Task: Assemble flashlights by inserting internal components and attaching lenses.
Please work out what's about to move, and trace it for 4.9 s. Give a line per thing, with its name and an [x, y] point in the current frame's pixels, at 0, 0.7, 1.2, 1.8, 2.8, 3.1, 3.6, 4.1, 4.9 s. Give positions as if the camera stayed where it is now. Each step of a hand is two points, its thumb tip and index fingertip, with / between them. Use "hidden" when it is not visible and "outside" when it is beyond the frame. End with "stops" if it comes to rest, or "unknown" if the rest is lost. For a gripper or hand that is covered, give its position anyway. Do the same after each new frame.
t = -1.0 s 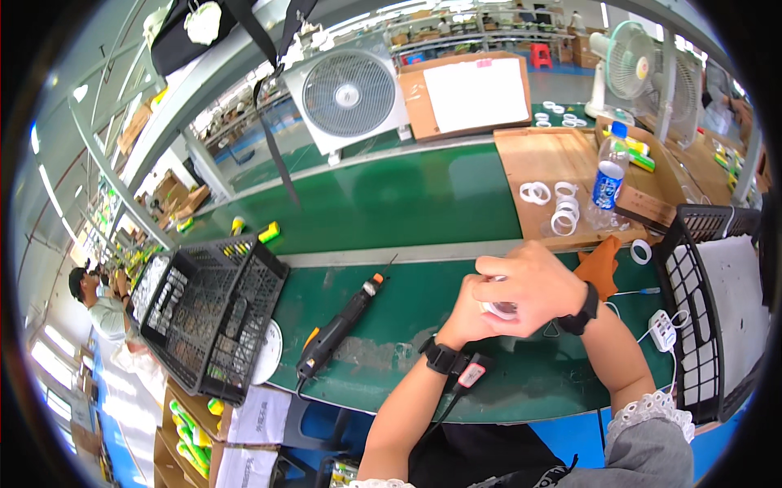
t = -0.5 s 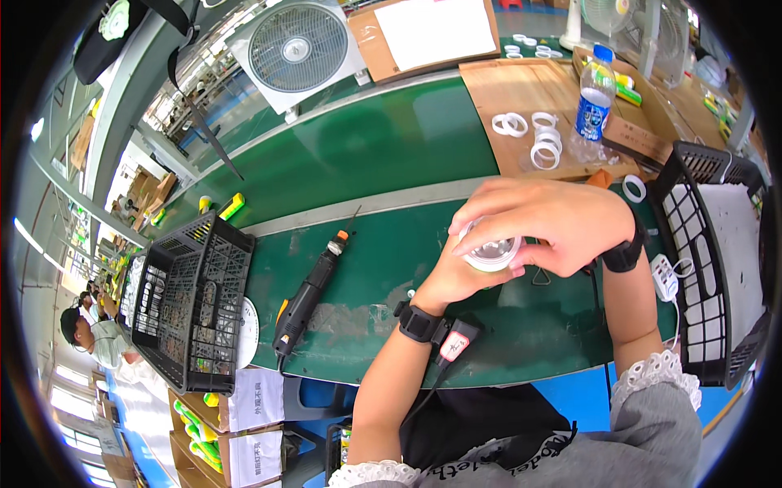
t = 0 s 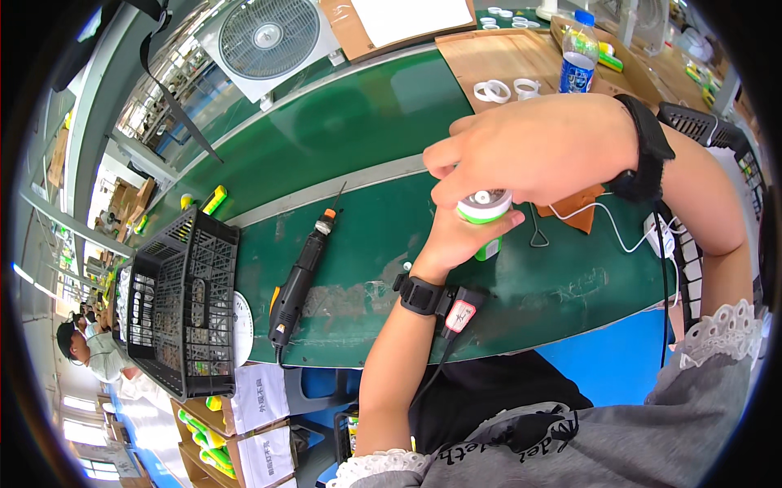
left hand: [521, 225]/[505, 181] [517, 219]/[498, 165] [517, 220]/[509, 192] [517, 221]/[510, 192] [517, 221]/[503, 172] [519, 225]/[508, 179] [515, 219]/[499, 173] [513, 224]/[497, 171] [507, 219]/[494, 177]
right hand: [504, 195]/[481, 185] [513, 200]/[478, 180] [513, 201]/[477, 200] [514, 193]/[478, 211] [508, 224]/[475, 182] [497, 208]/[485, 171] [506, 213]/[470, 184] [508, 222]/[474, 194] [507, 223]/[454, 193]

